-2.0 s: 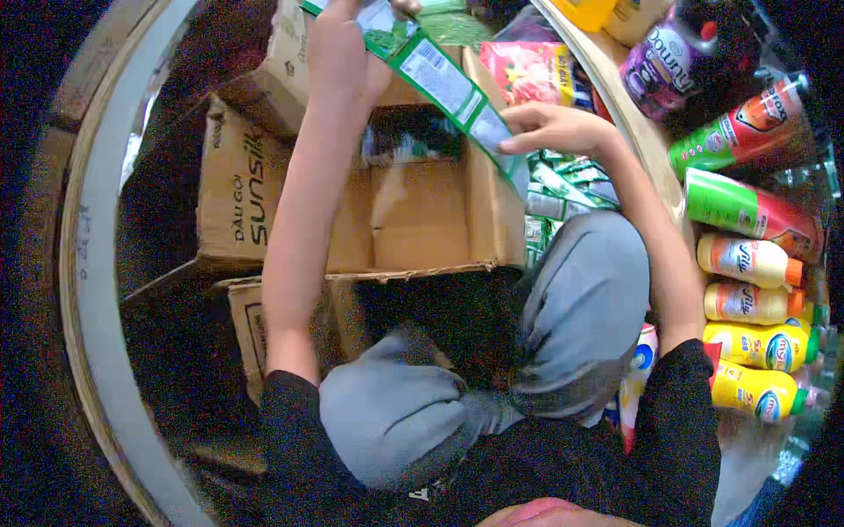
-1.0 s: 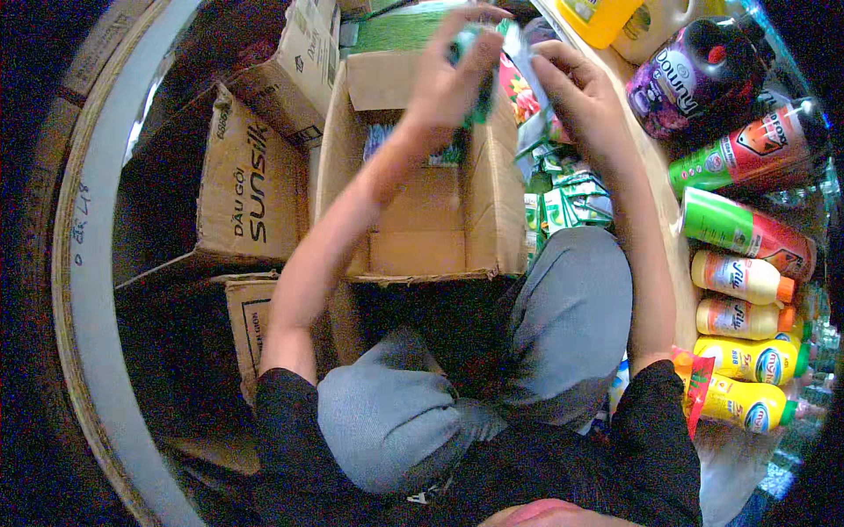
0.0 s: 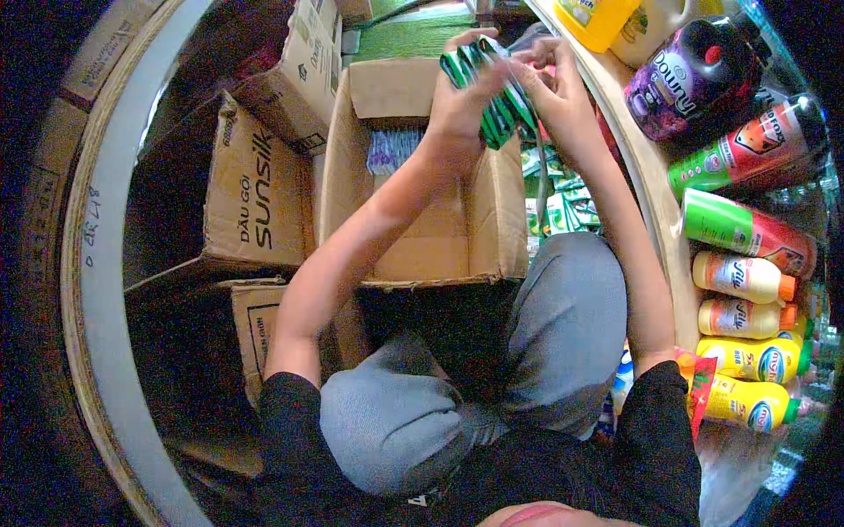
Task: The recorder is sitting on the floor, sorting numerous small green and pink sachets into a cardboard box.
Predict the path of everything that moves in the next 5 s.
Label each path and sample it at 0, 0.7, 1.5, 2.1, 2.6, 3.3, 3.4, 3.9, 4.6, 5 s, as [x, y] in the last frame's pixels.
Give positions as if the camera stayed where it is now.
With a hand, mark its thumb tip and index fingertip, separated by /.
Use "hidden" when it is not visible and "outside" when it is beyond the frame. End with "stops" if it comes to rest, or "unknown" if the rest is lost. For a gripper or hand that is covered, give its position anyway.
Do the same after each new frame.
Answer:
green shampoo sachet strip: [493, 90] [488, 90] [404, 178] [406, 211] [388, 201] [380, 182] [377, 179] [377, 182] [387, 186] [394, 187]
green shampoo sachet strip: hidden hidden hidden hidden hidden hidden hidden hidden [533, 187] [553, 160]
left hand: [478, 50]/[498, 41] [507, 57]/[501, 37] [409, 193]/[396, 180] [410, 224]/[398, 183] [393, 209]/[376, 180] [385, 182]/[396, 178] [383, 184]/[395, 180] [404, 200]/[401, 198] [387, 216]/[394, 201] [365, 183]/[373, 172]
right hand: [508, 72]/[519, 56] [494, 72]/[511, 32] [485, 108]/[490, 58] [501, 169]/[485, 132] [509, 167]/[494, 134] [521, 162]/[502, 139] [526, 162]/[508, 138] [524, 174]/[530, 173] [519, 200]/[532, 193] [555, 145]/[563, 135]

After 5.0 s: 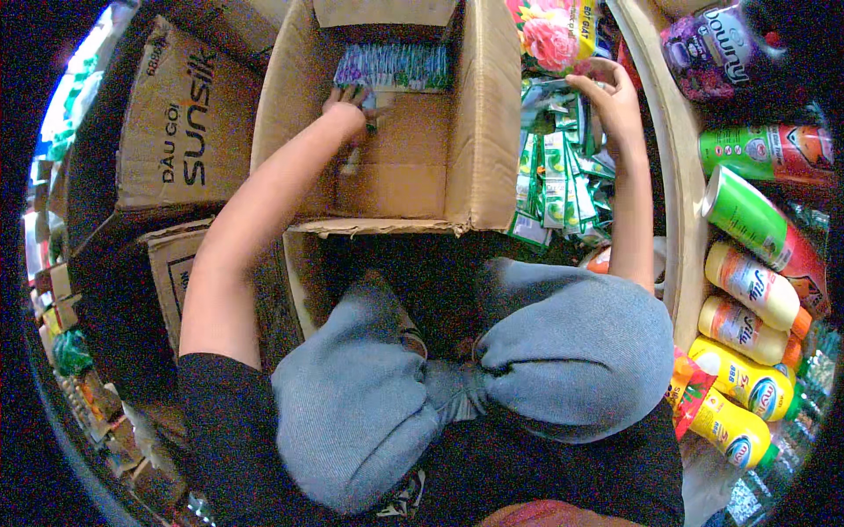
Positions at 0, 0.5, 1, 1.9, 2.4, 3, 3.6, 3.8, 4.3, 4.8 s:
green shampoo sachet strip: [365, 105] [344, 108] stops
green shampoo sachet strip: [561, 90] [627, 84] [548, 42] [561, 85] [518, 15] [533, 36] [545, 86] [552, 61] [512, 36] [498, 44]
left hand: [333, 101]/[344, 90] [421, 10]/outside [544, 31]/[553, 4] [564, 61]/[562, 113] outside [486, 5]/outside [562, 100]/[565, 97] [540, 53]/[552, 70] outside/[532, 10] [511, 28]/[528, 42]
right hand: [565, 73]/[576, 64] [650, 54]/[628, 31] [573, 13]/outside [641, 38]/[642, 17] [552, 38]/outside [629, 28]/[656, 14] [626, 34]/[604, 18] [662, 36]/[641, 19] [547, 24]/[532, 22] [561, 38]/[564, 24]

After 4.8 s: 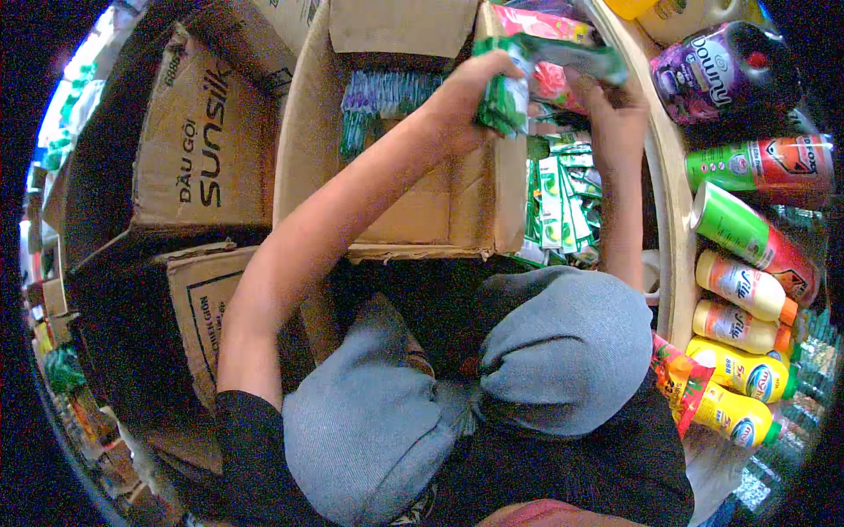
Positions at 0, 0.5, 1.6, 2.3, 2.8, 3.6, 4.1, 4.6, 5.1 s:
green shampoo sachet strip: [514, 82] [478, 95] [478, 47] [402, 49] [425, 113] [388, 132] stops
left hand: [530, 69]/[541, 80] [493, 37]/[511, 48] [495, 42]/[501, 37] [393, 24]/[416, 27] outside/[361, 27] [333, 9]/[369, 20] [370, 1]/[351, 11] [368, 5]/[331, 1] [357, 11]/[354, 19]
right hand: [569, 77]/[571, 63] [522, 136]/[494, 67] [473, 77]/outside [383, 44]/[410, 17] [407, 114]/[416, 111] [381, 128]/[406, 109] [394, 133]/[404, 121] [401, 127]/[404, 122] [368, 153]/[378, 140]

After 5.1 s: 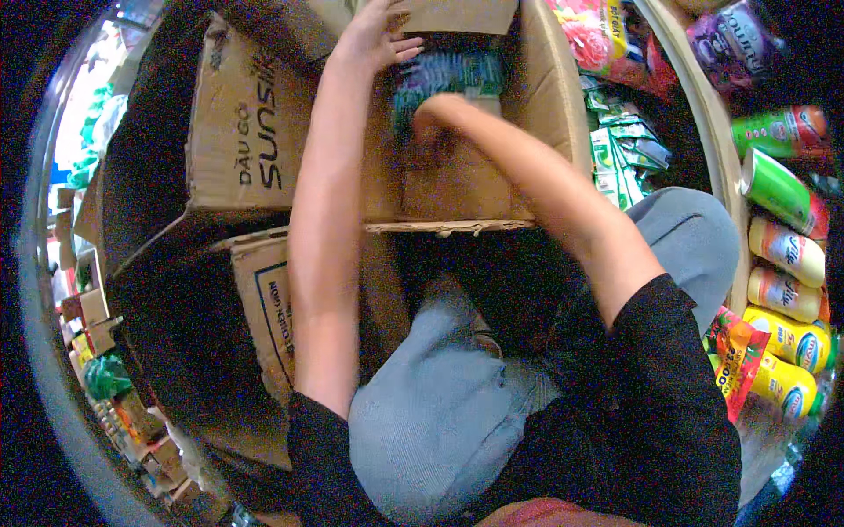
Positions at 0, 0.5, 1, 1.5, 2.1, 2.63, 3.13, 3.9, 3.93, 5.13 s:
green shampoo sachet strip: hidden hidden [613, 141] [596, 35] [669, 53] [606, 31] [517, 39] [499, 46] [500, 47] [502, 31]
left hand: outside/[404, 4] outside/[416, 12] [426, 8]/[411, 14] [588, 65]/[579, 19] [556, 43]/[561, 27] [581, 56]/[587, 22] outside outside outside outside
right hand: [431, 132]/[438, 120] [502, 7]/[518, 2] [598, 155]/[609, 142] [628, 36]/[613, 9] [729, 56]/[741, 32] [643, 22]/[623, 2] [548, 101]/[547, 33] [564, 105]/[556, 89] [582, 102]/[566, 85] [572, 56]/[558, 52]

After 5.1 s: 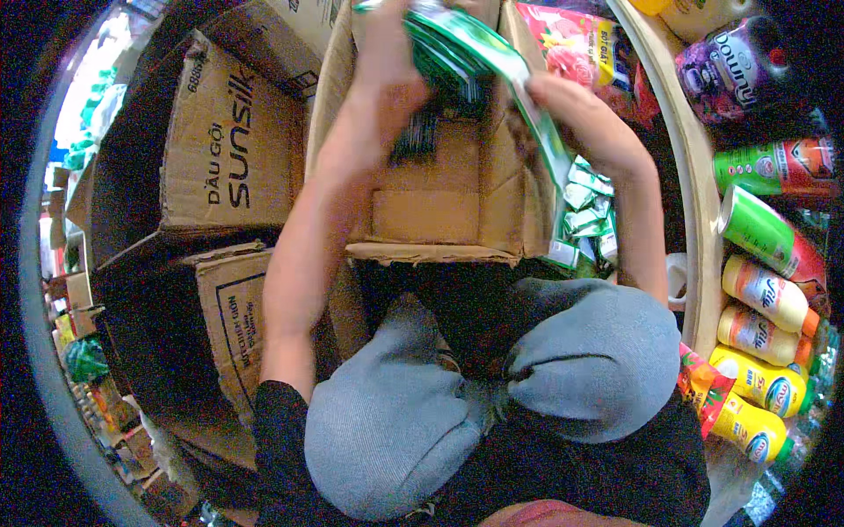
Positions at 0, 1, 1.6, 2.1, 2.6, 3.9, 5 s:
green shampoo sachet strip: [462, 55] [495, 71] [490, 94] [504, 96] [512, 86] [481, 88] [462, 122]
left hand: [419, 3]/outside [493, 4]/[502, 8] [475, 32]/[493, 27] [445, 80]/[469, 52] [481, 40]/[493, 18] [497, 75]/[511, 72] [467, 158]/[485, 135]
right hand: [536, 82]/[524, 77] [594, 48]/[572, 63] [465, 137]/outside [473, 119]/[478, 22] [472, 108]/[490, 17] [517, 84]/[523, 43] [513, 90]/[507, 80]

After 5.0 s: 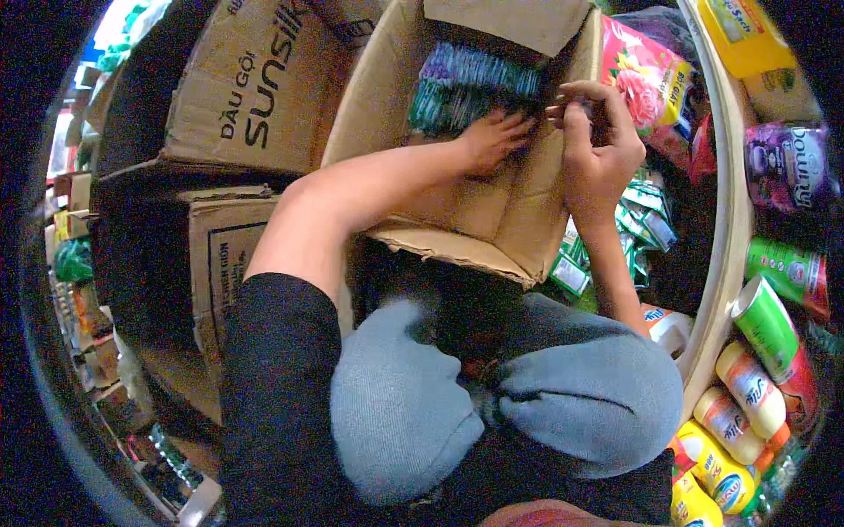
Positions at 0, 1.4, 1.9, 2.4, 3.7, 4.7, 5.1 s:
green shampoo sachet strip: [508, 116] [482, 115] [473, 145] [474, 140] [496, 140] stops
green shampoo sachet strip: hidden hidden hidden hidden [660, 147] [631, 79] [540, 28]
left hand: [503, 153]/[527, 136] [472, 161]/[491, 168] [464, 160]/[504, 148] [469, 154]/[501, 143] [608, 3]/outside [645, 95]/[663, 76] outside

